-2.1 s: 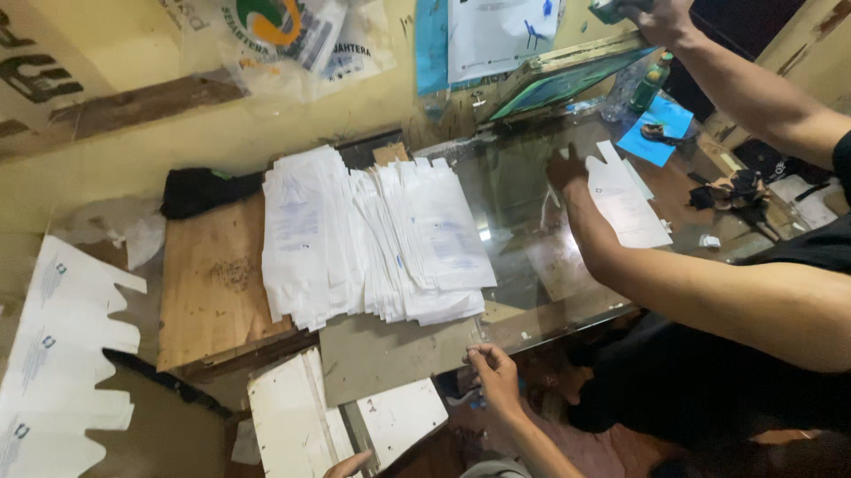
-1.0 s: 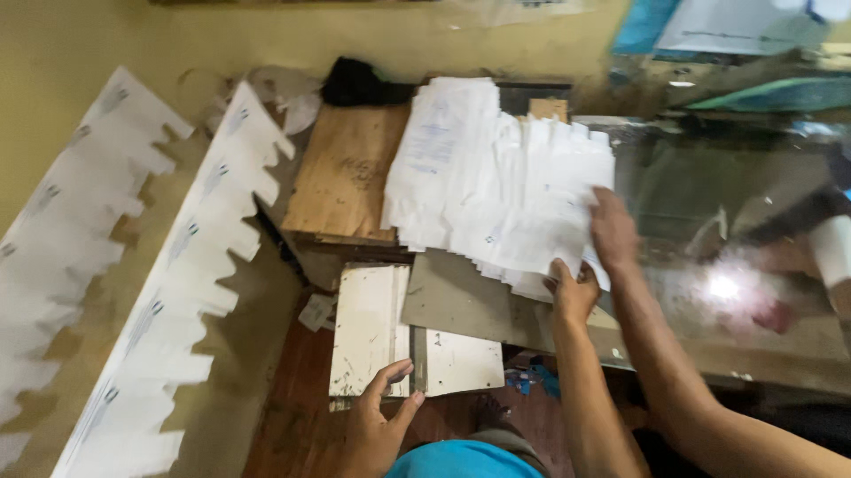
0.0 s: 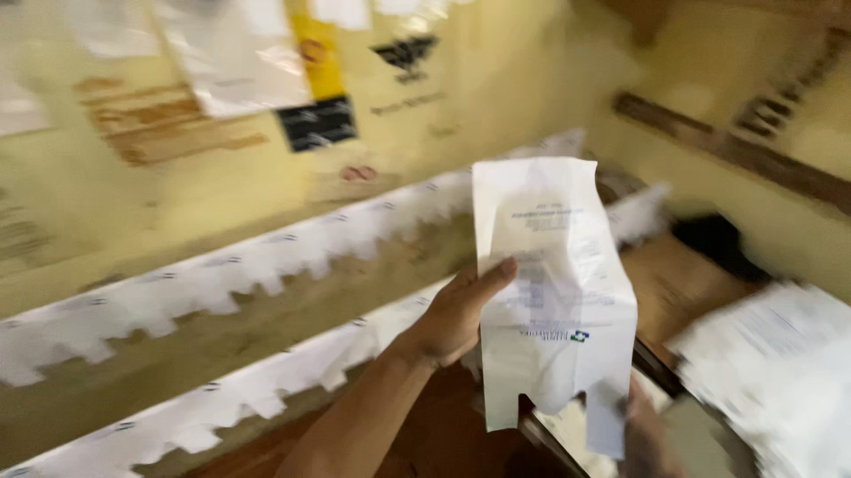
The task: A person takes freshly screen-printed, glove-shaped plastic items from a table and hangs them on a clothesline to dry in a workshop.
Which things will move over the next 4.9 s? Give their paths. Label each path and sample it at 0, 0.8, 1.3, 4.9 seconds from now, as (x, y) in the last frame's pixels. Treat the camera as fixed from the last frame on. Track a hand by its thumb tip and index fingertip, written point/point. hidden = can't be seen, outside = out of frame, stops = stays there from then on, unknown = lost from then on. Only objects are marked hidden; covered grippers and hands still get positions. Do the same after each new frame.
white printed plastic bag: (552, 292) outside outside outside
left hand: (514, 274)/(545, 273) outside unknown
right hand: (616, 391)/(593, 346) outside outside unknown

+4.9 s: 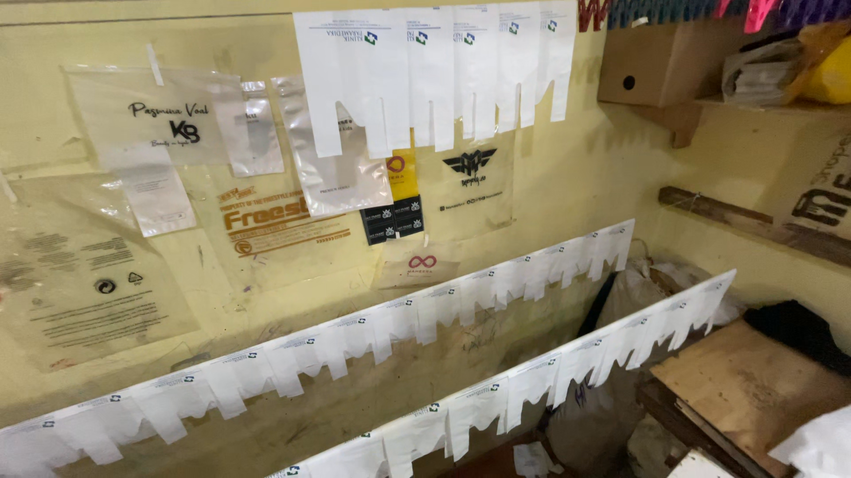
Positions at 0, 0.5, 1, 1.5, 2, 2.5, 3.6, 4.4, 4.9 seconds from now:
white printed plastic bag: hidden hidden hidden hidden hidden outside outside outside (279, 165)

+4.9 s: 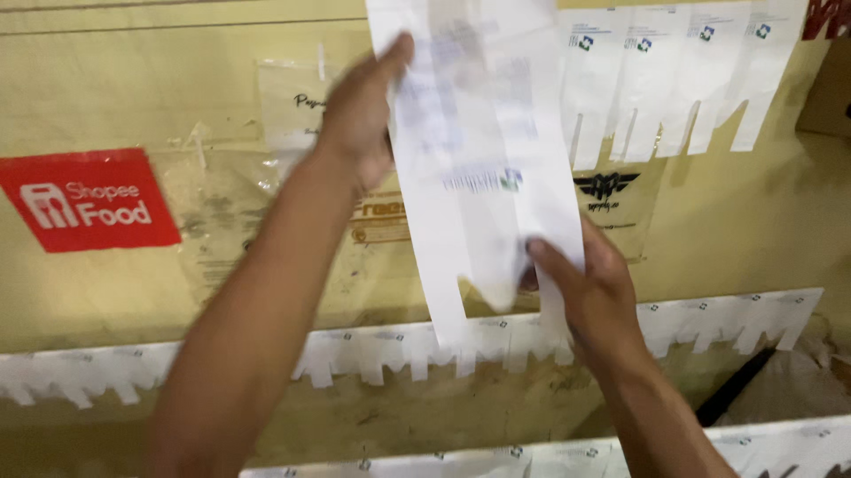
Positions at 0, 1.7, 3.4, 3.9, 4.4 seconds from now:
white printed plastic bag: (481, 153) (441, 73) (410, 79) stops
left hand: (412, 48)/(431, 60) (419, 91)/(406, 70) unknown
right hand: (535, 248)/(531, 239) (497, 124)/(497, 128) unknown

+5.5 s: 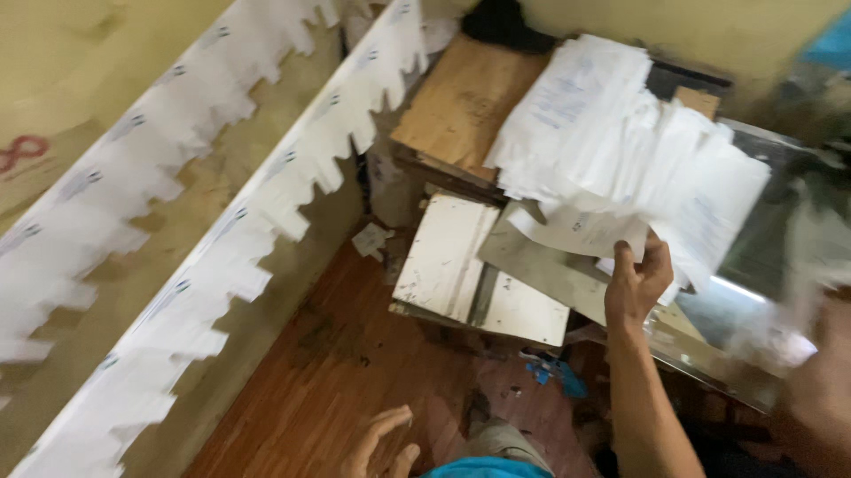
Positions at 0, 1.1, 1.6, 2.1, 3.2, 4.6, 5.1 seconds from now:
white printed plastic bag: (585, 228) outside hidden hidden hidden hidden hidden
left hand: (413, 451)/(411, 422) outside unknown
right hand: (626, 253)/(632, 258) outside unknown

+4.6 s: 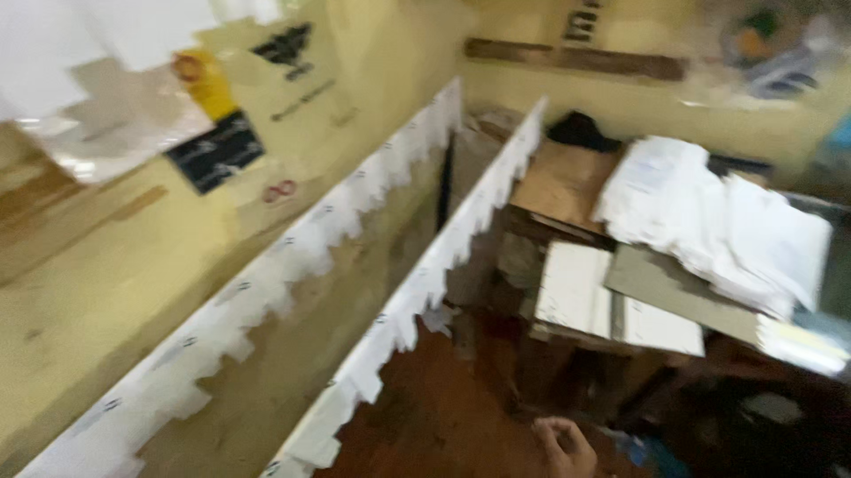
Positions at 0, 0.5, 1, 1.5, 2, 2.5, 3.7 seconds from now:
white printed plastic bag: hidden outside outside (679, 250) (663, 231) (522, 455) hidden
right hand: (542, 427)/(541, 434) (647, 371)/(640, 372) (727, 330)/(710, 328) (731, 282)/(739, 300) (636, 280)/(642, 284) (527, 325)/(503, 310) outside

